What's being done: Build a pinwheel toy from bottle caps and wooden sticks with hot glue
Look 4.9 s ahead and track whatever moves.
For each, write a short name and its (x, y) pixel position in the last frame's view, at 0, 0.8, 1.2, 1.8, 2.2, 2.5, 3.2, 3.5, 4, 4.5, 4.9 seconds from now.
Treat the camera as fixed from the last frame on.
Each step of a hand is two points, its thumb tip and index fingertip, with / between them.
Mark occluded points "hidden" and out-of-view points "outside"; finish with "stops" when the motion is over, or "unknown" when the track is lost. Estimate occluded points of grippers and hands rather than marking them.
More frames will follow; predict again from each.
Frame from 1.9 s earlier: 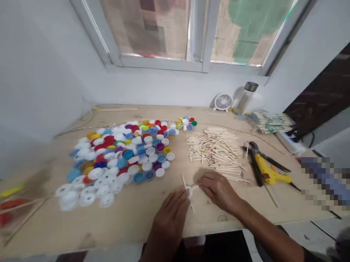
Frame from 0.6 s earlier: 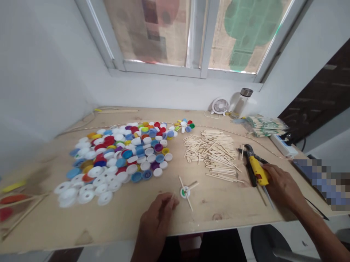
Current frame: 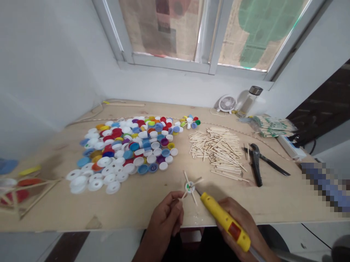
yellow hot glue gun: (224, 220) (215, 220) (213, 223) (215, 223) (220, 217) (233, 202) (234, 198) stops
left hand: (185, 199)/(184, 199) (186, 201)/(185, 202) (184, 200)/(184, 201) (183, 200)/(183, 202) (180, 197)/(182, 198) (177, 198)/(180, 194) (179, 194)/(183, 194) stops
right hand: (221, 232)/(217, 216) (210, 222)/(217, 227) (213, 218)/(220, 228) (215, 219)/(221, 227) (216, 219)/(220, 222) (224, 204)/(233, 214) (226, 204)/(224, 194) (225, 206)/(225, 203) (226, 205)/(225, 197) (226, 205)/(225, 195) (224, 205)/(225, 199)

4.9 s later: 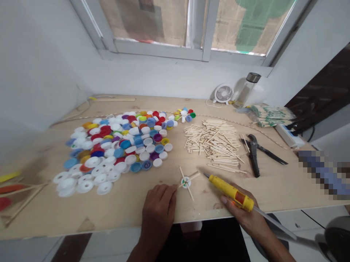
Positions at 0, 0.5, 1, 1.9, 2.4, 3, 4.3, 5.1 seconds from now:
yellow hot glue gun: (230, 192) (229, 193) (224, 193) (192, 175) (191, 176) (192, 175) (243, 205) (241, 209)
left hand: (174, 193)/(178, 189) (173, 193)/(177, 186) (175, 193)/(181, 186) (173, 193)/(181, 186) (172, 193)/(181, 186) (172, 193)/(181, 186) (172, 197)/(176, 182) (188, 199)/(195, 193)
right hand: (221, 199)/(222, 193) (221, 199)/(225, 201) (216, 199)/(225, 205) (194, 177)/(195, 181) (194, 177)/(193, 181) (195, 177)/(195, 181) (233, 207)/(234, 210) (231, 211)/(225, 206)

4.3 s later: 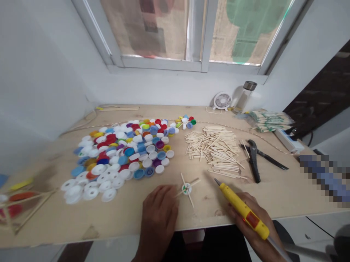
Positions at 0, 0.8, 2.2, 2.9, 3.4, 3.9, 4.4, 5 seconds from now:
yellow hot glue gun: (243, 210) (242, 215) (236, 205) (235, 207) (236, 207) (235, 207) (236, 209) (210, 228)
short wooden stick: (179, 194) (177, 189) (182, 177) stops
short wooden stick: hidden hidden hidden hidden hidden (170, 178) (168, 194) (175, 205)
left hand: (173, 203)/(177, 188) (190, 205)/(196, 199) (177, 177)/(180, 176) (195, 158)/(194, 155) (196, 159)/(193, 156) (161, 182)/(163, 188) (163, 204)/(165, 200) (175, 210)/(178, 206)
right hand: (234, 213)/(235, 216) (232, 217)/(226, 212) (227, 211)/(227, 213) (228, 212)/(226, 210) (228, 212)/(227, 212) (228, 212)/(228, 214) (225, 215)/(222, 213) (203, 229)/(210, 234)

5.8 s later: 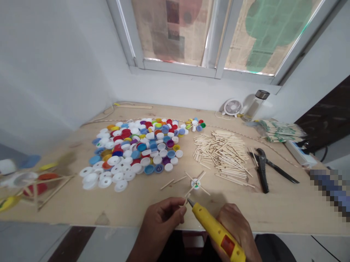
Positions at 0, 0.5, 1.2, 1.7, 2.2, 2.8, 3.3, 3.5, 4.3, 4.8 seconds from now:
yellow hot glue gun: (218, 232) (223, 231) (243, 215) (243, 215) (242, 216) (241, 217) stops
short wooden stick: (185, 202) (185, 203) (184, 178) (185, 178) (186, 177) (186, 177) (188, 178) (189, 180) hidden hidden
left hand: (186, 208)/(187, 204) (185, 207)/(186, 205) (185, 186)/(188, 186) (186, 185)/(189, 185) (186, 186)/(190, 185) (186, 187)/(191, 185) (187, 188)/(191, 185) (183, 188)/(191, 183) (201, 200)/(200, 184) (190, 194)/(196, 181)
right hand: (214, 228)/(223, 238) (217, 231)/(225, 238) (229, 219)/(229, 212) (228, 219)/(226, 213) (229, 221)/(227, 213) (227, 221)/(225, 215) (227, 221)/(223, 215) (226, 220)/(224, 216) (226, 221)/(223, 218) (227, 221)/(225, 215)

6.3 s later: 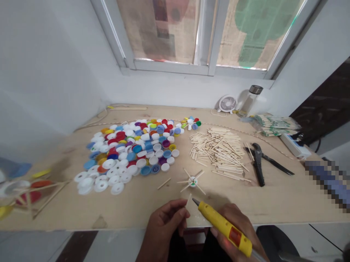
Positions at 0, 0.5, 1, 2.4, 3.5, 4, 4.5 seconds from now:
yellow hot glue gun: (224, 227) (223, 226) (224, 224) (239, 220) (236, 217) (235, 218) hidden
short wooden stick: (189, 202) (189, 201) (189, 204) (182, 175) (187, 183) (186, 183) (183, 185)
left hand: (188, 209)/(188, 204) (190, 209)/(189, 205) (192, 208)/(191, 205) (181, 181)/(184, 177) (180, 191)/(187, 186) (182, 191)/(187, 189) (185, 197)/(186, 199)
right hand: (214, 230)/(217, 234) (212, 228)/(220, 236) (215, 227)/(222, 233) (226, 219)/(223, 216) (225, 218)/(224, 217) (224, 218)/(223, 220) unknown

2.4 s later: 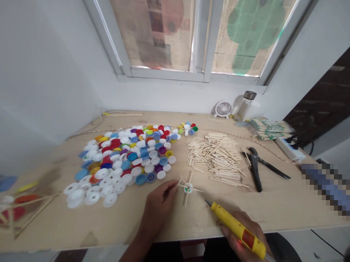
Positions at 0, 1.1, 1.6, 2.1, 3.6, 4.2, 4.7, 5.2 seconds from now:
yellow hot glue gun: (237, 229) (234, 227) (234, 228) hidden (216, 237) (216, 237) (216, 238) (219, 238)
short wooden stick: (178, 184) (183, 192) (183, 192) (180, 194) hidden hidden hidden hidden
short wooden stick: (160, 193) (160, 193) (160, 193) (160, 193) (183, 209) stops
left hand: (177, 191)/(181, 186) (176, 201)/(183, 195) (178, 200)/(184, 198) (181, 207)/(182, 209) (181, 213)/(181, 211) (182, 214)/(182, 212) (183, 212)/(183, 211) (181, 211)/(182, 208)

